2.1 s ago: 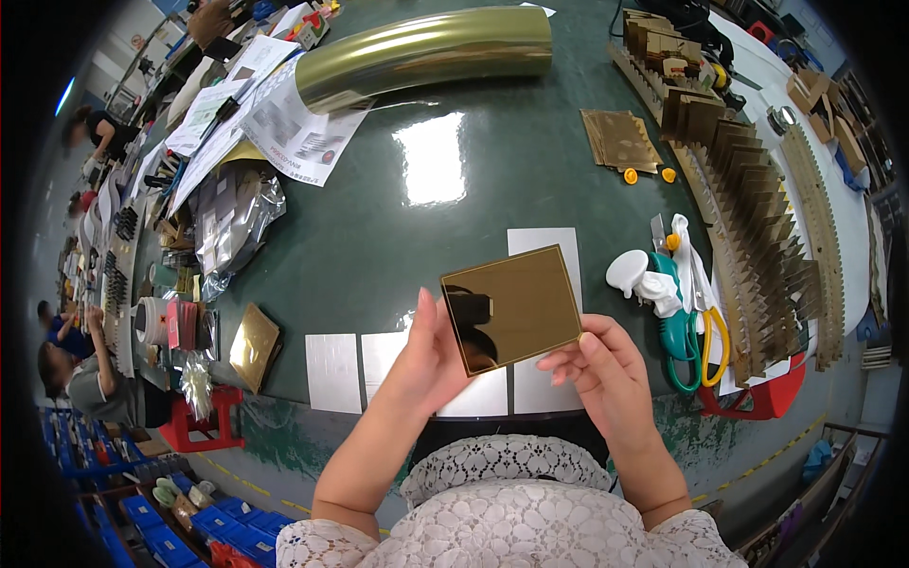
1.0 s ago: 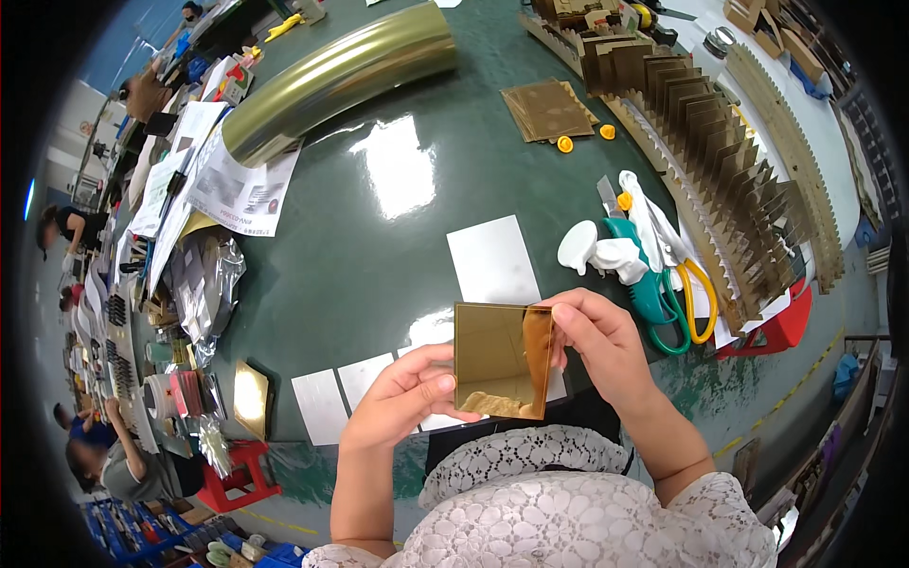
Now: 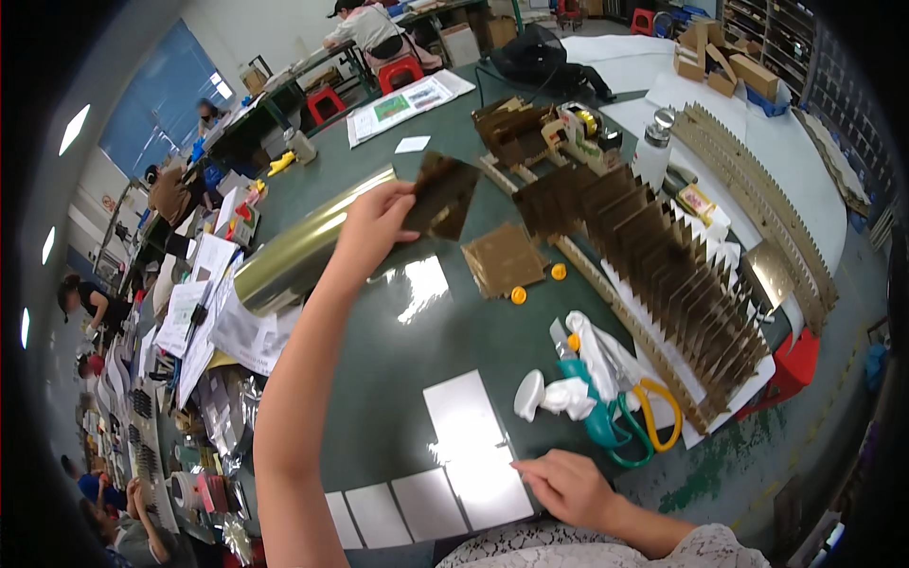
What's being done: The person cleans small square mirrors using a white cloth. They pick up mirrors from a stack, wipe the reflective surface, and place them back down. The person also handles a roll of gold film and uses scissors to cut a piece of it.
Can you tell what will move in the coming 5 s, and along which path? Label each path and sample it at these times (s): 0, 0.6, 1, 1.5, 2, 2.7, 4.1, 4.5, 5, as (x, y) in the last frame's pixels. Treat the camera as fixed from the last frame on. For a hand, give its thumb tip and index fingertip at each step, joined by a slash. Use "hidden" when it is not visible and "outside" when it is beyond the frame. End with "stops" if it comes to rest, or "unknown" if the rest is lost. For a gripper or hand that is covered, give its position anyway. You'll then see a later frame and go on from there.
square gold mirror: (442, 196) (523, 170) (519, 169) (519, 169) (519, 169) (519, 169) hidden hidden hidden
square gold mirror: (504, 258) (504, 258) (504, 258) (502, 258) (500, 444) (474, 480) (439, 457) (441, 460) (427, 470)
clear protective film: hidden hidden hidden hidden hidden (474, 480) (447, 512) (453, 529) (460, 534)
left hand: (412, 196)/(416, 190) (502, 150)/(501, 146) (499, 285)/(492, 217) (484, 298)/(484, 222) (473, 499)/(459, 401) (464, 512)/(472, 499) (428, 485)/(435, 471) (429, 488)/(433, 465) (382, 466)/(450, 448)
right hand: (531, 477)/(522, 466) (537, 483)/(530, 469) (533, 488)/(521, 469) (530, 487)/(520, 470) (525, 478)/(514, 457) (509, 456)/(509, 430) (480, 541)/(476, 538) (481, 545)/(478, 541) (471, 540)/(468, 535)

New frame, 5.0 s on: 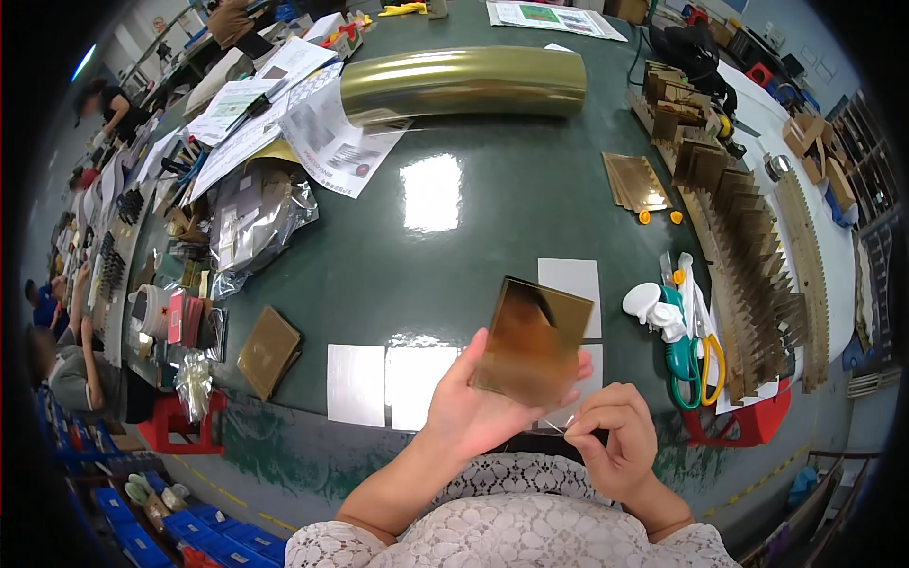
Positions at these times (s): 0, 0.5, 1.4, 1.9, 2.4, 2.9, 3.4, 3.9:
square gold mirror: (533, 342) (435, 294) (492, 329) (511, 352) (525, 355) (548, 387) (545, 384) (540, 383)
clear protective film: (557, 426) (583, 486) hidden hidden hidden hidden hidden hidden
white wadded cloth pad: (653, 308) (653, 308) (653, 308) (646, 304) (655, 319) (549, 367) (612, 333) (644, 354)
left hand: (479, 325)/(559, 326) (374, 297)/(455, 266) (434, 320)/(503, 304) (442, 333)/(529, 327) (463, 333)/(550, 338) (505, 362)/(564, 359) (496, 360)/(572, 366) (482, 353)/(564, 364)
right hand: (563, 436)/(574, 426) (607, 482)/(616, 476) (656, 400)/(678, 379) (645, 325)/(660, 318) (649, 334)/(666, 316) (566, 394)/(557, 360) (625, 348)/(623, 320) (650, 362)/(659, 341)

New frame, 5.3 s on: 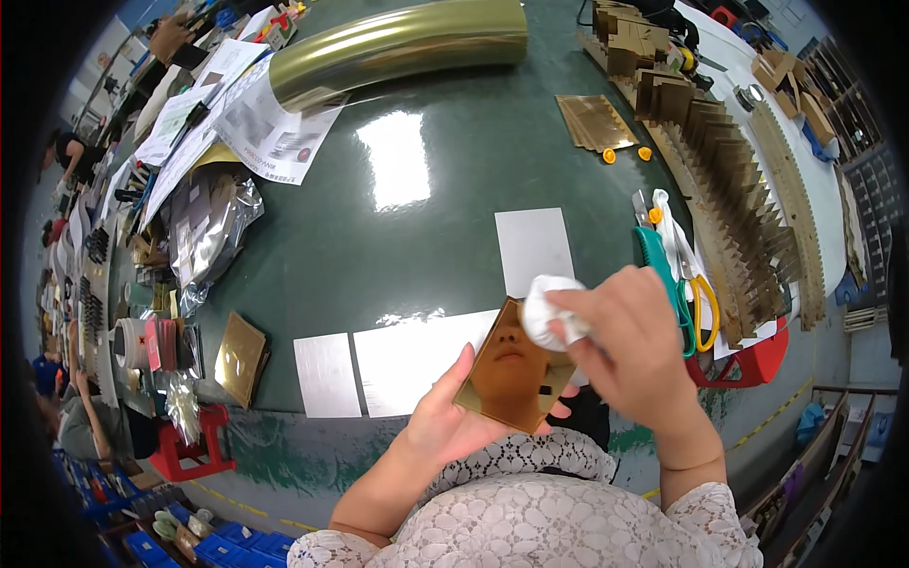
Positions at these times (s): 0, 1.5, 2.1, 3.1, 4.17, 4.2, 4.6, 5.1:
square gold mirror: (514, 368) (500, 355) (510, 369) (489, 334) (475, 315) (478, 316) (497, 330) (498, 331)
white wadded cloth pad: (551, 312) (576, 328) (531, 307) (588, 300) (525, 409) (530, 399) (530, 330) (534, 331)
left hand: (464, 338)/(548, 345) (448, 332)/(530, 326) (464, 347)/(540, 344) (423, 319)/(499, 305) (409, 313)/(468, 291) (412, 314)/(471, 293) (436, 324)/(490, 309) (436, 323)/(490, 306)
right hand: (573, 331)/(565, 295) (583, 345)/(588, 320) (550, 326)/(549, 302) (591, 313)/(600, 287) (540, 427)/(525, 399) (545, 420)/(531, 391) (550, 353)/(537, 325) (551, 356)/(538, 328)

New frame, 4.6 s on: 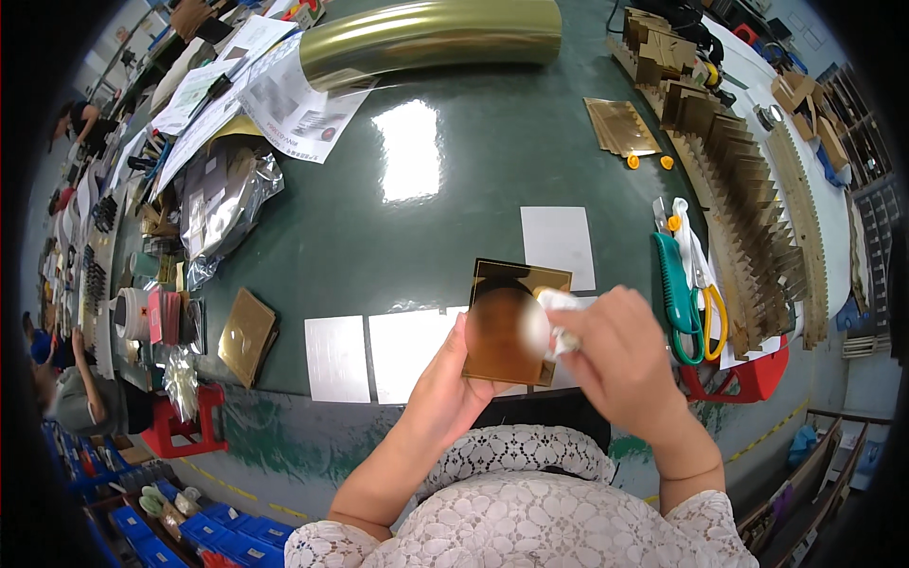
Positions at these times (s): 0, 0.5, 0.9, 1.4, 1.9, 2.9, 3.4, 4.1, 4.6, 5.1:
square gold mirror: (516, 322) (517, 323) (516, 323) (514, 319) (525, 329) (509, 313) (508, 315) (527, 423) (503, 308) (501, 327)
white wadded cloth pad: (551, 324) (554, 325) (556, 330) (520, 402) (552, 335) (541, 440) (578, 421) (624, 417) (575, 396) (601, 383)
left hand: (456, 312)/(509, 301) (455, 312)/(509, 299) (454, 312)/(506, 299) (452, 307)/(504, 296) (470, 315)/(521, 308) (447, 302)/(503, 291) (444, 304)/(498, 291) (483, 325)/(539, 386) (426, 327)/(487, 293) (448, 326)/(486, 300)
right hand: (569, 348)/(561, 318) (569, 351)/(561, 322) (571, 356)/(565, 325) (531, 427)/(520, 403) (570, 360)/(559, 330) (562, 450)/(547, 440) (569, 415)/(585, 410) (587, 385)/(592, 397) (571, 339)/(562, 352) (600, 384)/(609, 364)

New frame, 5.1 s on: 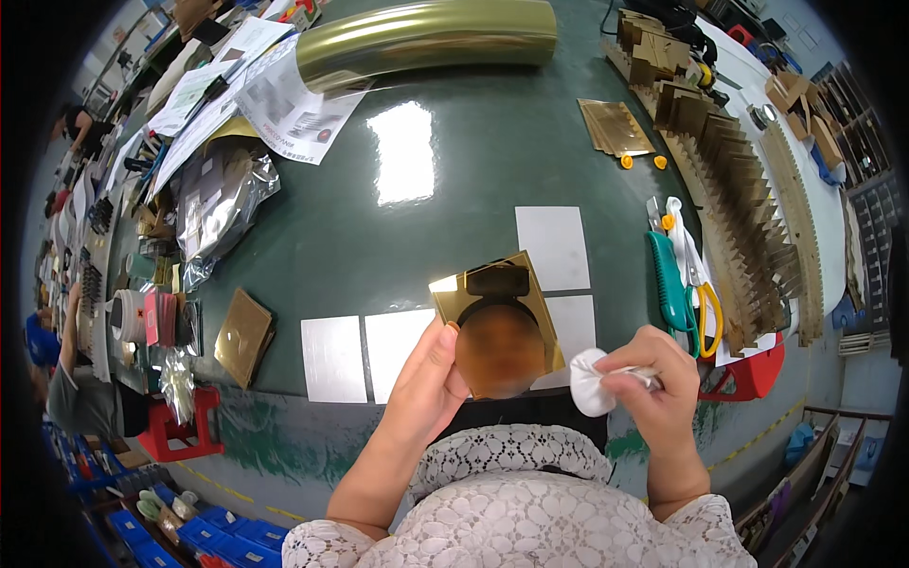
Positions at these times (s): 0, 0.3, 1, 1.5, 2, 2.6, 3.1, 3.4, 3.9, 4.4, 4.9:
square gold mirror: (497, 325) (515, 339) (524, 360) (517, 344) (529, 364) (515, 344) (537, 369) (522, 356) (510, 341) (501, 333) (491, 329)
white wadded cloth pad: (598, 381) (565, 365) (610, 259) (613, 311) (578, 306) (581, 328) (550, 291) (599, 238) (631, 231) (631, 243) (631, 243)
loose white cloth: (685, 243) (685, 243) (685, 243) (685, 243) (685, 243) (685, 243) (685, 243) (685, 243) (685, 243) (689, 228) (725, 190)
left hand: (445, 324)/(482, 299) (472, 335)/(501, 311) (479, 349)/(509, 333) (468, 337)/(505, 312) (489, 344)/(519, 331) (464, 337)/(498, 325) (496, 352)/(528, 340) (475, 345)/(513, 330) (453, 336)/(495, 317) (443, 327)/(485, 311) (432, 320)/(471, 303)
right hand: (596, 381)/(606, 362) (573, 385)/(574, 355) (615, 263)/(626, 246) (619, 320)/(629, 301) (589, 319)/(599, 306) (589, 344)/(595, 324) (564, 303)/(569, 287) (612, 246)/(620, 233) (637, 254)/(644, 248) (686, 240)/(696, 238) (746, 191)/(746, 192)

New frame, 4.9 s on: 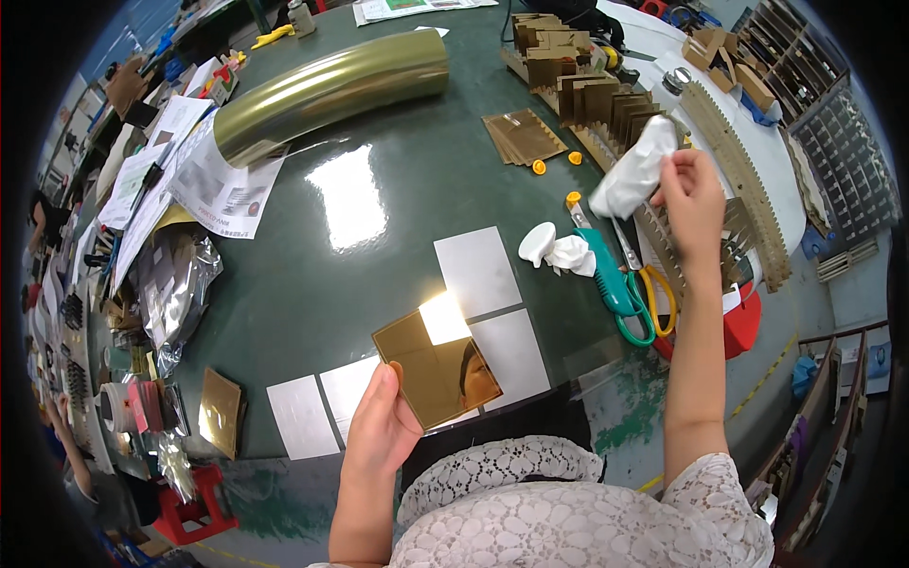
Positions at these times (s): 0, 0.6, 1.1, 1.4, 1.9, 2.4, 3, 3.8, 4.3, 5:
square gold mirror: (436, 362) (439, 362) (438, 356) (431, 350) (416, 353) (431, 353) (451, 364) (432, 343) (442, 342) (408, 290)
loose white cloth: (633, 170) (610, 263) (603, 265) (650, 285) (587, 354) (560, 364) (456, 383) (638, 138) (628, 172) (605, 239)
orange finger cot: (574, 199) (574, 199) (574, 199) (574, 199) (574, 199) (574, 199) (574, 199) (574, 199) (575, 201) (410, 430)
left hand: (378, 366)/(413, 341) (381, 370)/(417, 343) (386, 362)/(423, 335) (379, 358)/(420, 326) (363, 363)/(402, 330) (379, 364)/(418, 328) (405, 378)/(436, 343) (377, 347)/(404, 321) (385, 349)/(419, 319) (352, 317)/(378, 277)
right hand: (664, 162)/(666, 163) (639, 308)/(652, 246) (633, 259)/(644, 263) (706, 240)/(699, 257) (590, 351)/(616, 328) (578, 364)/(564, 342) (510, 389)/(482, 369) (647, 173)/(630, 148) (578, 220)/(589, 208) (437, 426)/(435, 424)

